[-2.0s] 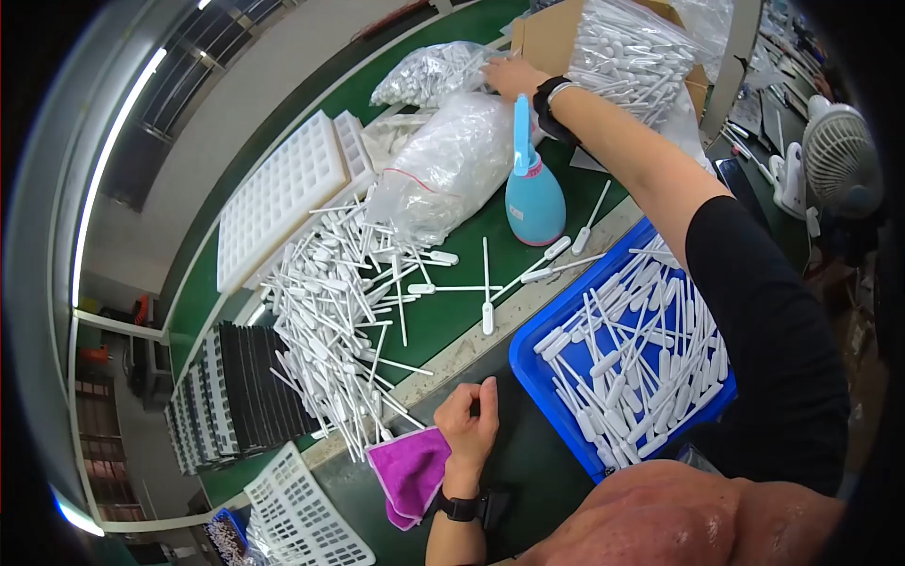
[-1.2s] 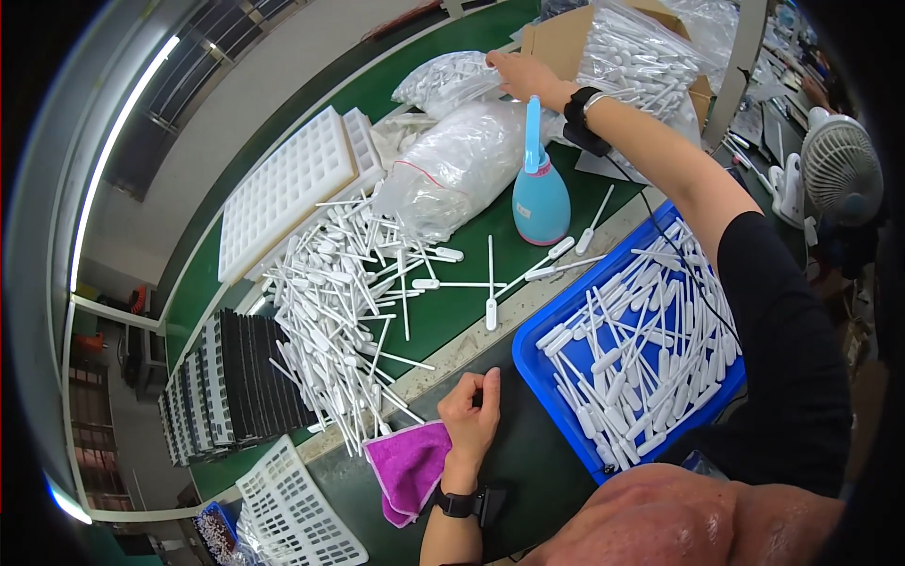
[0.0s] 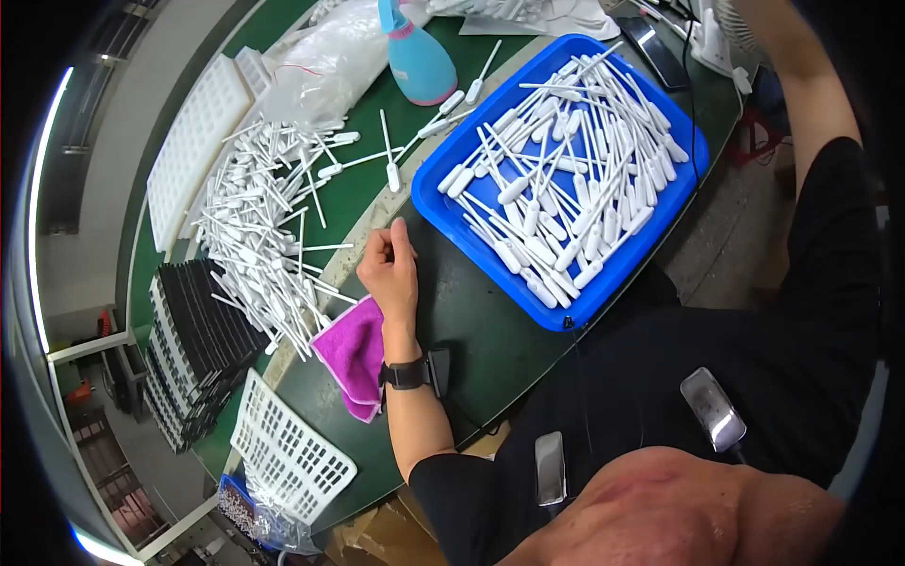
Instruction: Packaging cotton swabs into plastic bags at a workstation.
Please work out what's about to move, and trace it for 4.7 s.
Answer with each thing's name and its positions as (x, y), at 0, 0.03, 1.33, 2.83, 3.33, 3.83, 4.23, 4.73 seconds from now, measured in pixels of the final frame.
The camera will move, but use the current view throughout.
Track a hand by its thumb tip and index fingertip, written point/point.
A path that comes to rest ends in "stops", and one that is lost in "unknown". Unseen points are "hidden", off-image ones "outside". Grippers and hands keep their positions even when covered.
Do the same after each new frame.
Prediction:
clear zip bag of white swabs: (334, 8) (334, 8) (334, 8) outside outside outside outside outside
left hand: (399, 225)/(408, 247) (398, 223)/(408, 245) (539, 196)/(528, 189) outside outside outside outside outside
right hand: outside outside (614, 64)/(602, 49) (623, 118)/(627, 93) (625, 122)/(631, 94) (626, 124)/(632, 93) (650, 123)/(653, 91) (649, 119)/(649, 86)

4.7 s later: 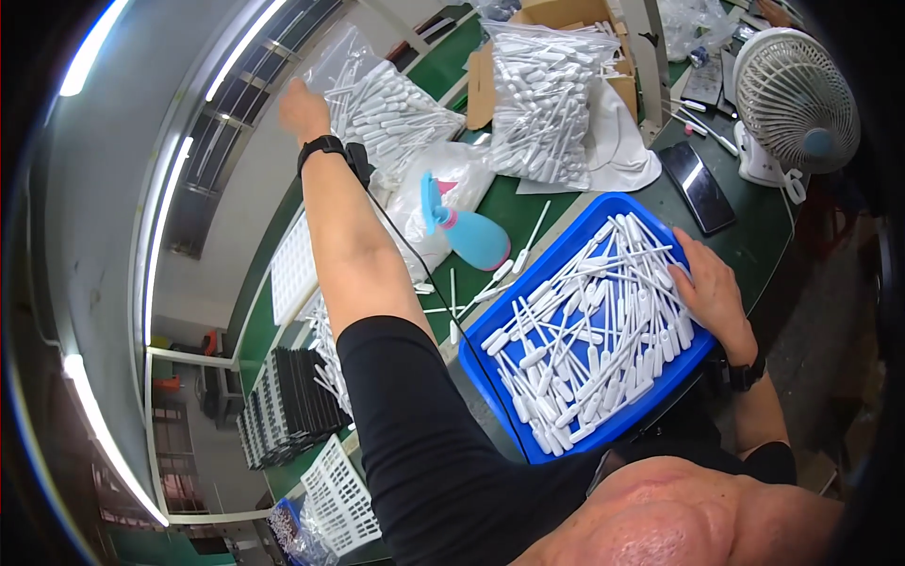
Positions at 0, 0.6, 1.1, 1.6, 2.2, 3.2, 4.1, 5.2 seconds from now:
clear zip bag of white swabs: (379, 110) (297, 141) (249, 330) (496, 249) (638, 333) (643, 344) (641, 354) (634, 368)
left hand: (307, 95)/(304, 93) (212, 126)/(206, 131) (132, 253)/(137, 243) (294, 159)/(311, 119) (657, 226)/(668, 209) (662, 241)/(677, 235) (676, 259)/(685, 246) (674, 244)/(661, 273)
right hand: (676, 271)/(678, 232) (678, 268)/(680, 232) (683, 246)/(682, 213) (709, 298)/(671, 260) (690, 175)/(664, 192) (698, 204)/(675, 207) (693, 221)/(675, 219) (667, 251)/(670, 289)

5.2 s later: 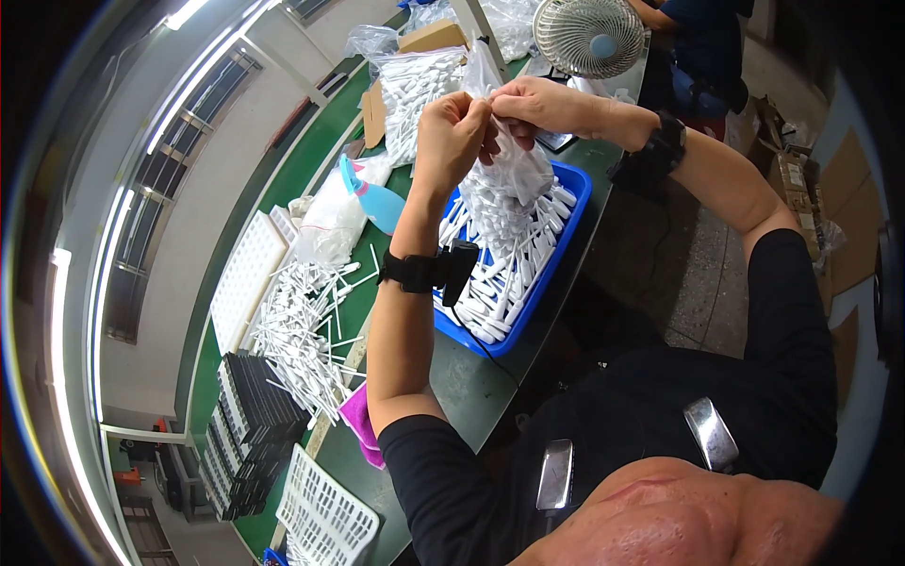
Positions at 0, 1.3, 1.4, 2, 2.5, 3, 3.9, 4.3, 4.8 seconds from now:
clear zip bag of white swabs: (503, 184) (449, 169) (454, 173) (451, 174) (473, 188) (453, 196) (449, 189) (441, 179) (440, 181)
large bunch of white swabs: hidden hidden hidden hidden hidden hidden (482, 307) (474, 304) (457, 289)
left hand: (488, 100)/(491, 122) (429, 137)/(421, 130) (429, 137)/(427, 129) (411, 131)/(416, 112) (454, 188)/(455, 185) (382, 257)/(387, 254) (473, 291)/(484, 282) (467, 289)/(475, 279) (445, 287)/(452, 270)
right hand: (489, 109)/(505, 133) (455, 81)/(483, 106) (459, 84)/(485, 108) (457, 87)/(482, 110) (460, 104)/(481, 130) (460, 78)/(486, 99) (470, 80)/(485, 102) (467, 87)/(486, 113) (469, 90)/(491, 115)

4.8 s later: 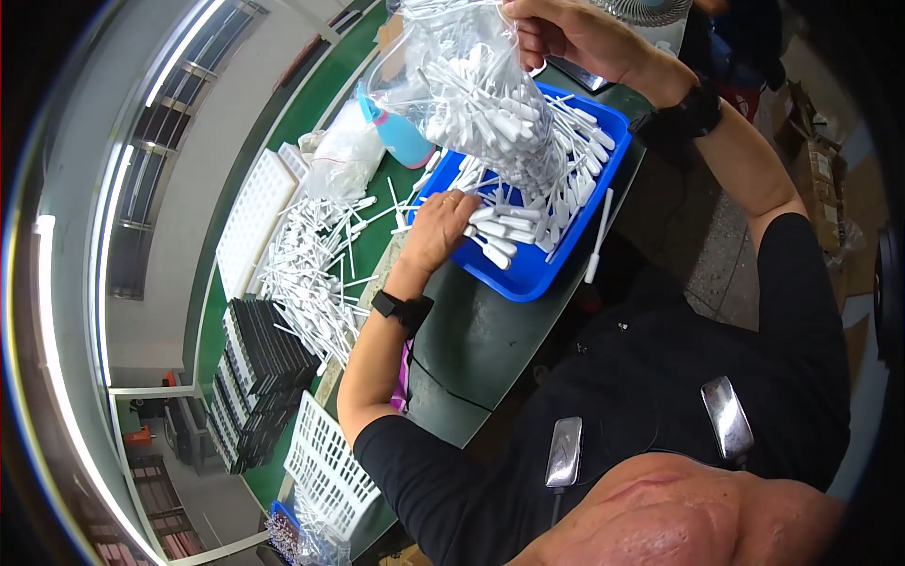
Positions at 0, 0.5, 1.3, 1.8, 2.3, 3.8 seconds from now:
clear zip bag of white swabs: (478, 102) (482, 93) (506, 107) (500, 106) (491, 105) (539, 172)
large bunch of white swabs: (481, 226) (467, 253) (403, 31) (438, 40) (447, 53) hidden
left hand: (468, 223)/(477, 206) (450, 215)/(444, 208) (442, 6)/(446, 10) (479, 36)/(469, 36) (449, 7)/(456, 15) (543, 245)/(527, 238)
right hand: (516, 8)/(539, 37) (508, 7)/(525, 37) (495, 18)/(513, 48) (496, 18)/(513, 46) (494, 14)/(513, 42) (534, 49)/(532, 77)

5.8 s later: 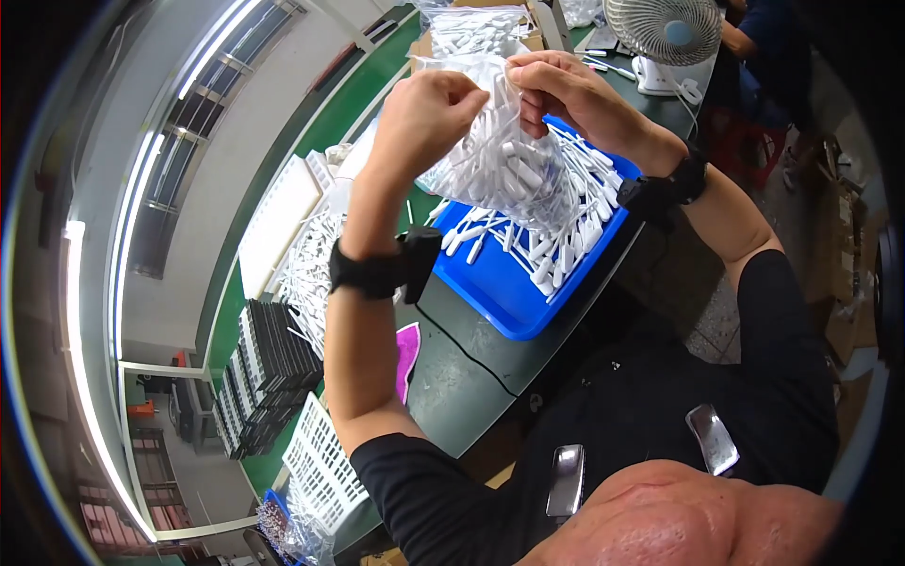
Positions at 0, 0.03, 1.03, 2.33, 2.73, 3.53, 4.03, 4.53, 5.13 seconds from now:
clear zip bag of white swabs: (501, 153) (504, 155) (482, 156) (504, 160) (498, 163) (485, 168) (478, 155) (489, 154) (505, 148)
small bunch of white swabs: hidden hidden hidden (489, 210) (479, 215) (442, 224) (450, 219) (360, 85) (488, 109)
left hand: (486, 108)/(463, 108) (493, 113)/(473, 114) (411, 102)/(429, 100) (496, 226)/(484, 209) (480, 239)/(469, 236) (456, 205)/(463, 222) (444, 202)/(459, 228) (400, 50)/(425, 71) (461, 116)/(475, 96)
right hand: (513, 78)/(538, 103) (512, 77)/(538, 103) (508, 78)/(534, 103) (575, 43)/(588, 62) (562, 44)/(578, 69) (550, 54)/(567, 80) (546, 62)/(559, 90) (535, 60)/(555, 88) (534, 70)/(556, 96)

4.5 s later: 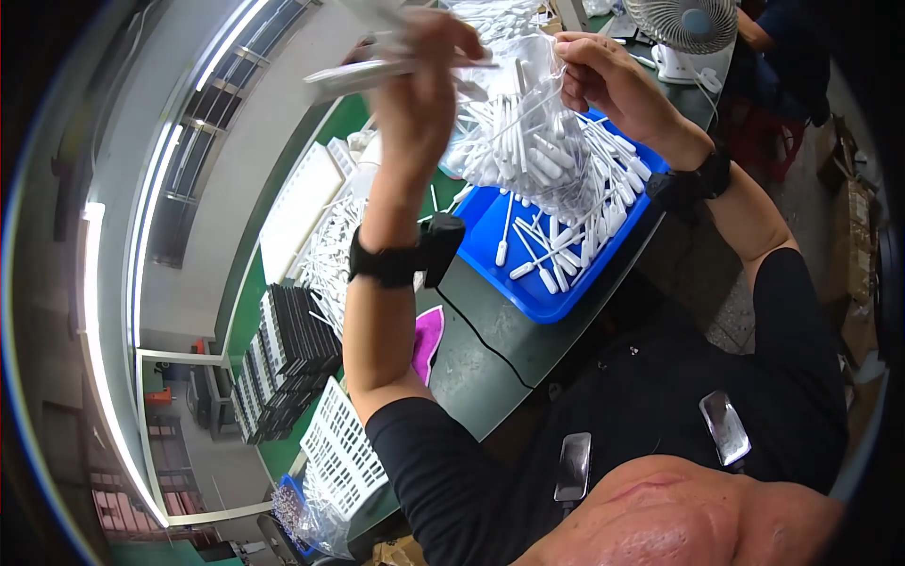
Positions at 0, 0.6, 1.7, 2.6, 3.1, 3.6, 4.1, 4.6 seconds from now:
clear zip bag of white swabs: (520, 134) (536, 128) (536, 159) (524, 124) (551, 138) (533, 142) (532, 134) (540, 139)
small bunch of white swabs: (396, 64) (516, 93) hidden hidden hidden hidden hidden hidden
small bunch of white swabs: hidden hidden (557, 264) (463, 175) (488, 140) (504, 119) hidden hidden
left hand: (436, 30)/(458, 52) (490, 99)/(503, 81) (537, 266)/(554, 243) (440, 227)/(432, 219) (491, 106)/(487, 114) (511, 90)/(498, 94) (499, 102)/(456, 88) (509, 108)/(488, 91)
right hand: (562, 45)/(582, 72) (562, 54)/(584, 79) (591, 44)/(605, 69) (577, 47)/(598, 77) (568, 57)/(589, 85) (558, 65)/(580, 94) (579, 56)/(598, 92) (574, 63)/(594, 96)

